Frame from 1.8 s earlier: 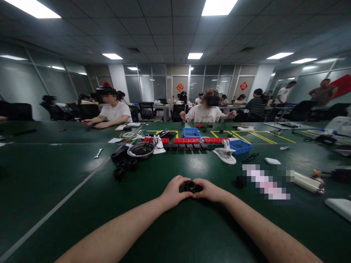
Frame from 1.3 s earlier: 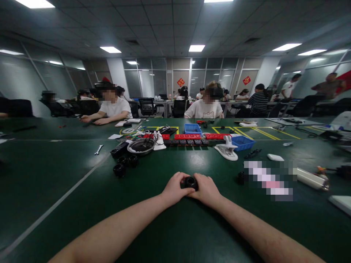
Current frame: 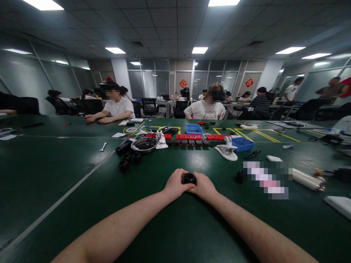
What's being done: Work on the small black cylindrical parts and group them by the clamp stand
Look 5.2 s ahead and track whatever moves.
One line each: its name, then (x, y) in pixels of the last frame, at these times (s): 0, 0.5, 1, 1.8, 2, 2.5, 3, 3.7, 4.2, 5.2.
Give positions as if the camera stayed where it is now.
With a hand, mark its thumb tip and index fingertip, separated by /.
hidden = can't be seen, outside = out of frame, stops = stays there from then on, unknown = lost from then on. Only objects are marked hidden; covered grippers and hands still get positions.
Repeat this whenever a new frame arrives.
right hand: (186, 188)/(193, 182) (194, 190)/(189, 180) (193, 189)/(191, 183) (195, 193)/(190, 183) (195, 192)/(191, 184) (193, 192)/(193, 182) (192, 193)/(189, 178) (196, 192)/(192, 183) (187, 187)/(194, 180) (195, 190)/(192, 184)

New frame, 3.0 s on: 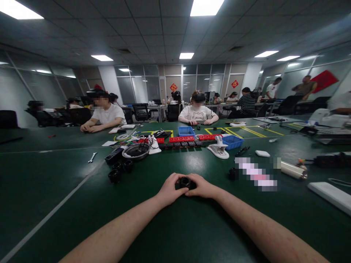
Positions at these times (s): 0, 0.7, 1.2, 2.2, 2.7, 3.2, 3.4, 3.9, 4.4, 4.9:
right hand: (187, 195)/(183, 181) (191, 194)/(186, 186) (182, 190)/(188, 182) (190, 193)/(186, 186) (183, 193)/(187, 181) (191, 193)/(186, 188) (191, 193)/(187, 188) (186, 194)/(190, 185) (187, 195)/(183, 182) (190, 193)/(185, 185)

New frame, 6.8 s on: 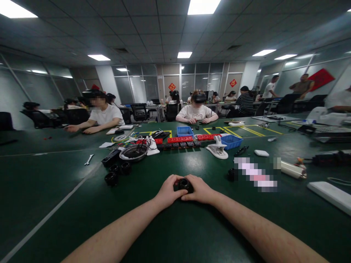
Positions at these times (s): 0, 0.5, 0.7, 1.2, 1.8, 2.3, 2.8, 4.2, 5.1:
right hand: (183, 200)/(184, 183) (188, 195)/(183, 187) (188, 195)/(185, 188) (182, 198)/(184, 182) (187, 196)/(182, 187) (182, 195)/(187, 186) (188, 196)/(182, 188) stops

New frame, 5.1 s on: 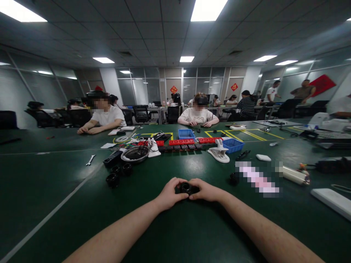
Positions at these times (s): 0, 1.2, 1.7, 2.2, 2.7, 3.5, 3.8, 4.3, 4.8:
black cylindrical connector: (185, 188) (184, 188) (185, 188) (184, 187) (184, 187) (173, 180) (160, 178) (133, 185) (129, 184)
left hand: (188, 196)/(188, 183) (187, 195)/(185, 184) (188, 196)/(188, 184) (187, 193)/(185, 183) (188, 197)/(185, 185) (177, 186)/(172, 171) (164, 182)/(160, 170) (139, 189)/(136, 180) (133, 185)/(136, 173)
right hand: (190, 199)/(186, 190) (186, 204)/(185, 185) (190, 199)/(186, 190) (182, 198)/(190, 190) (184, 192)/(183, 177) (192, 185)/(194, 182) (192, 187)/(192, 181) (192, 188)/(190, 177) (192, 187)/(190, 175)

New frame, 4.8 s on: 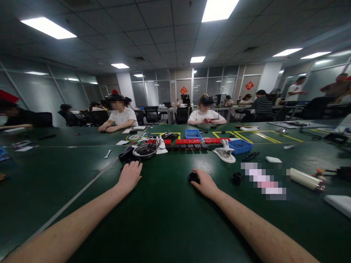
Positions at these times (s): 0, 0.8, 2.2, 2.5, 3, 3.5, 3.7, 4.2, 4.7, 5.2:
black cylindrical connector: (194, 177) (185, 180) (132, 166) (133, 166) (134, 168) (137, 165) stops
black cylindrical connector: (236, 178) (236, 178) (236, 178) (236, 178) (236, 178) (236, 178) (236, 178) (237, 178) (237, 177) (197, 178)
left hand: (142, 176)/(144, 166) (188, 187)/(189, 178) (135, 170)/(135, 163) (136, 170)/(137, 162) (137, 173)/(137, 165) (150, 167)/(144, 170) (179, 199)/(171, 201) (198, 188)/(197, 178) (196, 189)/(197, 175) (196, 187)/(192, 170)
right hand: (193, 182)/(193, 171) (192, 175)/(192, 168) (190, 176)/(189, 174) (190, 177)/(189, 174) (190, 179)/(189, 176) (190, 178)/(190, 174) (191, 177)/(190, 174) (217, 160)/(221, 156) (231, 175)/(231, 173) (194, 185)/(192, 164)

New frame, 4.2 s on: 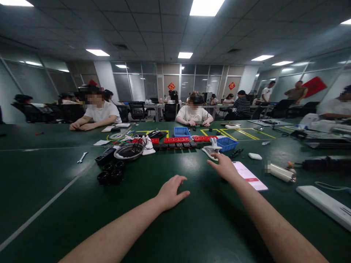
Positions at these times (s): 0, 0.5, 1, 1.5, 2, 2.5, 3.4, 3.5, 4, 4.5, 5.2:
black cylindrical connector: (225, 177) (225, 176) (188, 181) (186, 182) (184, 183) (184, 184) (183, 183) (183, 183) (181, 182) stops
left hand: (189, 193)/(188, 181) (187, 194)/(187, 178) (187, 192)/(182, 172) (188, 191)/(185, 177) (186, 189)/(185, 180) (186, 191)/(188, 181) (186, 189)/(187, 180) (185, 189)/(187, 180) (184, 189)/(183, 180) (182, 187)/(182, 178) (183, 186)/(180, 182)
right hand: (208, 161)/(211, 157) (220, 174)/(221, 172) (185, 189)/(182, 167) (190, 190)/(188, 183) (186, 195)/(186, 186) (188, 194)/(184, 188) (187, 192)/(186, 188) (186, 192)/(186, 188) (181, 192)/(181, 185) stops

